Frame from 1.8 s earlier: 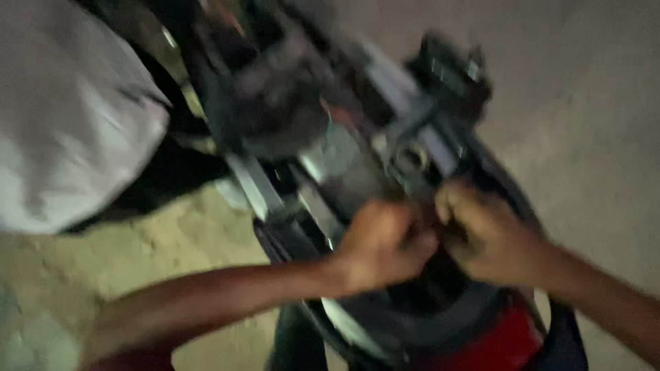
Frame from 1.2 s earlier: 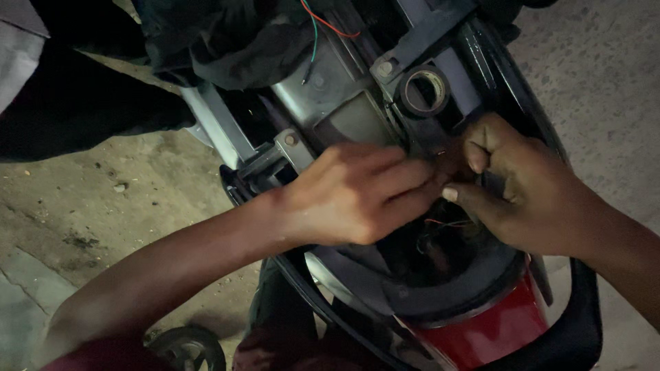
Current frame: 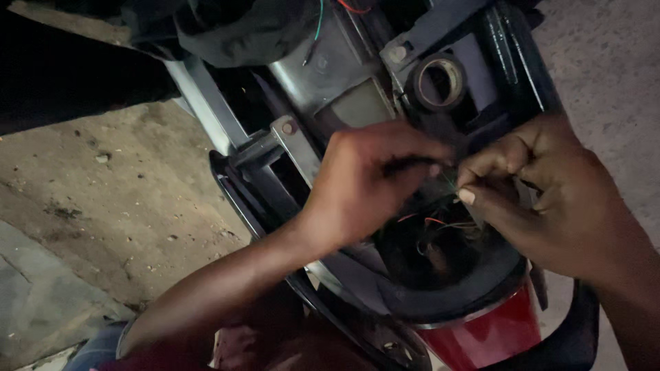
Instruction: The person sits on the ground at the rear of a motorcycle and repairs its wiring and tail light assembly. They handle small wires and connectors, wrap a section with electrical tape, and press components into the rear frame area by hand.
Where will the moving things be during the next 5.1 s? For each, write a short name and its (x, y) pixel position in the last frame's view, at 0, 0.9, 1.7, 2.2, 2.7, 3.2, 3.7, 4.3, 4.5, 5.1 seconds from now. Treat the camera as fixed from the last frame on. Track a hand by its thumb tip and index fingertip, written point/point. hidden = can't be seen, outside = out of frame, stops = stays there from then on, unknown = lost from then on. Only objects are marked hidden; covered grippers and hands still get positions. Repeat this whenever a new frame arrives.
thin coloured electrical wires: (450, 188) (456, 192) (458, 191) (459, 192) (459, 194) (459, 193) (467, 198) (463, 203) (472, 200) (464, 200)
left hand: (430, 172)/(445, 149) (426, 190)/(447, 166) (431, 191)/(447, 171) (427, 197)/(444, 171) (433, 199)/(449, 175) (432, 199)/(446, 170) (434, 207)/(452, 189) (444, 208)/(454, 171) (428, 214)/(448, 194) (446, 213)/(445, 169)
right hand: (471, 191)/(497, 174) (480, 199)/(489, 175) (482, 191)/(495, 156) (483, 194)/(495, 160) (483, 198)/(493, 164) (483, 197)/(495, 159) (488, 204)/(494, 167) (487, 207)/(496, 171) (485, 207)/(491, 174) (483, 205)/(490, 180)

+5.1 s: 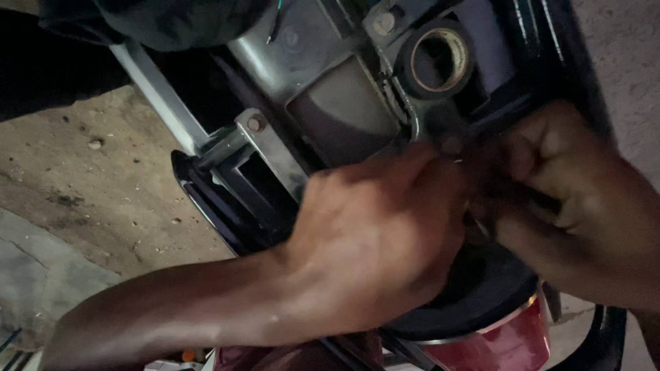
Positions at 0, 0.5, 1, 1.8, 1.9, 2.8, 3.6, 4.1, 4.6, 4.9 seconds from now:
thin coloured electrical wires: (468, 211) (463, 208) (457, 204) (456, 203) (447, 205) (454, 203) (460, 204) (462, 209) stops
left hand: (445, 235)/(444, 182) (418, 230)/(436, 216) (433, 216)/(444, 192) (434, 204)/(440, 178) (423, 182)/(421, 144) (407, 211)/(436, 184) (433, 210)/(445, 190) (436, 211)/(451, 199) (437, 200)/(448, 201) (438, 199)/(450, 200)
right hand: (492, 209)/(501, 182) (487, 208)/(508, 175) (482, 208)/(502, 178) (484, 205)/(506, 172) (479, 204)/(501, 170) (490, 200)/(502, 162) (491, 209)/(503, 166) (492, 209)/(500, 167) (495, 205)/(505, 163) (498, 209)/(495, 173)

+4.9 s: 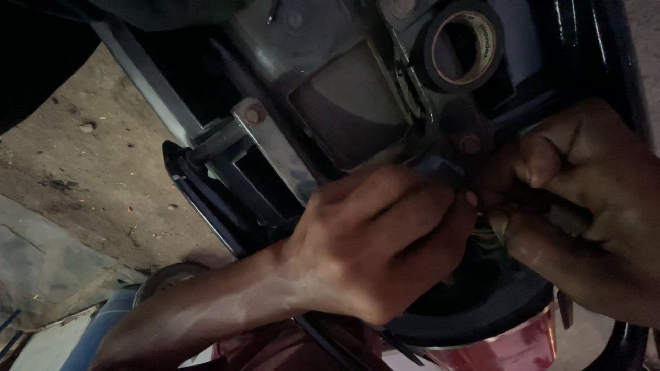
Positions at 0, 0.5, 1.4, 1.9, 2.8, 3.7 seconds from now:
thin coloured electrical wires: (481, 215) (476, 211) (468, 202) (464, 203) (460, 210) (461, 209)
left hand: (456, 206)/(469, 209) (450, 212)/(460, 206) (441, 214)/(450, 197) (437, 219)/(447, 195) (433, 223)/(452, 198) (447, 204)/(454, 188)
right hand: (513, 212)/(513, 174) (508, 199)/(522, 163) (498, 202)/(510, 172) (492, 199)/(515, 156) (485, 201)/(480, 190) (475, 197)/(482, 178)

